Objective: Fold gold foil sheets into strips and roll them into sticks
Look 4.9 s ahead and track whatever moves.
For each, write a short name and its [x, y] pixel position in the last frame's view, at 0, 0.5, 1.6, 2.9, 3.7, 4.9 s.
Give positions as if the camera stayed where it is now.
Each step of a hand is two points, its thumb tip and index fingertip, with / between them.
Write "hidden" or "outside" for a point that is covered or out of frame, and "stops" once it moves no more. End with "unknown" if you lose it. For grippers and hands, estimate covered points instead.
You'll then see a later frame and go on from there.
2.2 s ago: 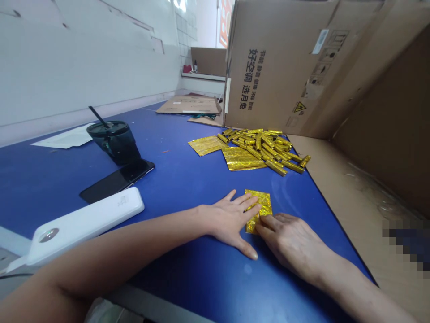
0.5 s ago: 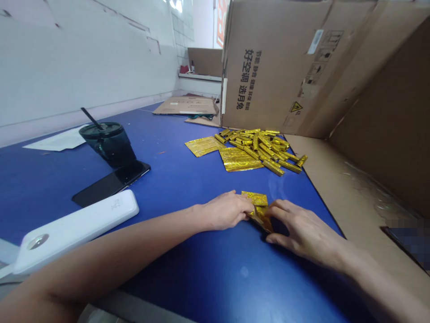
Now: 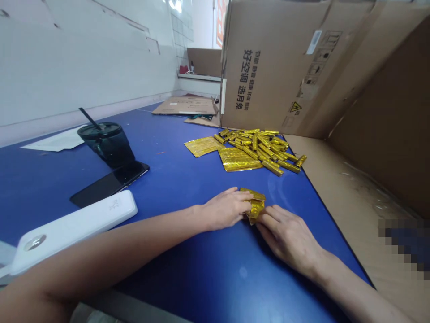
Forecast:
left hand: [247, 215]/[250, 215] [235, 211]/[235, 212] [237, 210]/[238, 210] [239, 204]/[240, 202] [240, 205]/[241, 199] [241, 220]/[240, 221]
right hand: [261, 224]/[255, 224] [259, 224]/[253, 228] [258, 216]/[251, 219] [261, 213]/[262, 208] [261, 219]/[253, 218] [258, 242]/[251, 228]

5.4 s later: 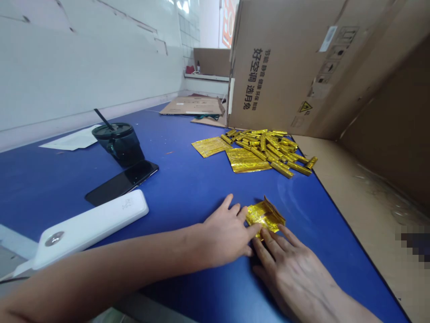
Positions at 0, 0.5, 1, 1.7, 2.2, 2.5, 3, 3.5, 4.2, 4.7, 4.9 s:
gold foil sheet: [265, 218] [261, 221] [258, 222] [256, 223] [257, 225] [261, 220] [260, 216] [260, 214] [261, 214] [264, 216] [265, 215]
left hand: [252, 252]/[257, 226] [248, 264]/[259, 227] [242, 269]/[259, 229] [240, 274]/[260, 228] [240, 273]/[260, 227] [255, 270]/[263, 227] [261, 299]/[266, 232] [263, 276]/[261, 232] [268, 275]/[268, 225] [268, 274]/[268, 233] [267, 277]/[267, 234]
right hand: [257, 260]/[251, 239] [275, 218]/[262, 206] [261, 241]/[256, 209] unknown

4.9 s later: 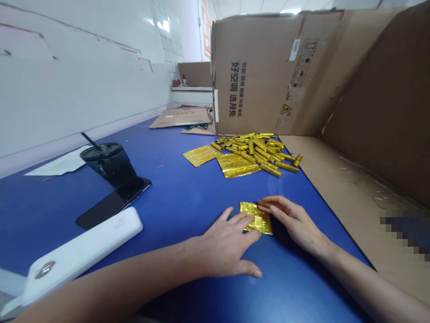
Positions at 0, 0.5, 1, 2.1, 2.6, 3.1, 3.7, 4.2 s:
gold foil sheet: [256, 217] [251, 217] [245, 215] [251, 219] [251, 221] [252, 218] stops
left hand: [263, 278]/[261, 235] [262, 276]/[261, 228] [263, 274]/[260, 229] [262, 265]/[257, 234] [250, 257]/[250, 211] [262, 279]/[257, 229] [262, 278]/[258, 228] [263, 280]/[258, 232]
right hand: [269, 206]/[261, 201] [261, 232]/[248, 220] [255, 245]/[245, 209] [257, 237]/[247, 211] [256, 240]/[246, 211] [262, 227]/[252, 209] [262, 228]/[251, 217] [257, 231]/[248, 212]

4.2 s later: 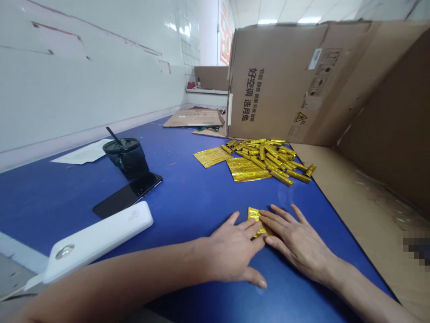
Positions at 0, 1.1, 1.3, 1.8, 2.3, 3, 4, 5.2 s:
left hand: [271, 289]/[267, 239] [287, 314]/[276, 241] [287, 312]/[277, 244] outside/[277, 248] [291, 320]/[282, 261] [287, 310]/[285, 250] [288, 309]/[281, 251] [261, 246]/[264, 241]
right hand: [266, 238]/[257, 218] [269, 233]/[261, 213] [269, 240]/[259, 212] [267, 240]/[256, 217] [268, 241]/[256, 217] [273, 239]/[261, 209] [273, 222]/[275, 200] [278, 240]/[271, 243]

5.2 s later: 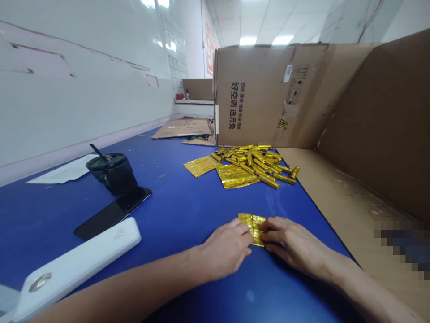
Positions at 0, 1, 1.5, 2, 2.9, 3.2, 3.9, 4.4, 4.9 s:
left hand: [252, 252]/[254, 247] [252, 257]/[258, 249] [252, 263]/[255, 253] [250, 259]/[248, 218] [250, 280]/[244, 251] [259, 284]/[256, 245] [258, 282]/[259, 247] [257, 274]/[259, 246] [254, 243]/[262, 242]
right hand: [267, 244]/[261, 248] [264, 241]/[251, 235] [254, 244]/[242, 220] [254, 252]/[241, 222] [255, 258]/[244, 222] [257, 269]/[244, 221] [267, 242]/[264, 249] [270, 243]/[265, 251] [273, 236]/[268, 243]

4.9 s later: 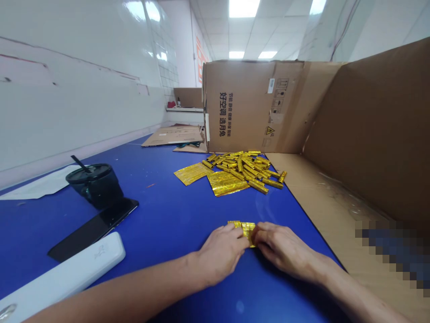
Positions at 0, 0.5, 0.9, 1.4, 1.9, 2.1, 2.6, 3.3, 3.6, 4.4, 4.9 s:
left hand: [244, 251]/[252, 249] [241, 250]/[244, 241] [238, 247]/[243, 249] [238, 247]/[244, 246] [234, 240]/[239, 246] [232, 237]/[237, 239] [232, 238]/[237, 236] [237, 245]/[248, 242] [234, 244]/[245, 243] [241, 248]/[249, 244] [235, 248]/[249, 243]
right hand: [262, 242]/[258, 250] [254, 243]/[251, 252] [252, 246]/[246, 252] [254, 247]/[242, 248] [258, 245]/[253, 253] [260, 244]/[255, 249] [257, 240]/[257, 248] [253, 247]/[239, 236] [253, 240]/[241, 237] [254, 240]/[248, 241] [258, 240]/[248, 241]

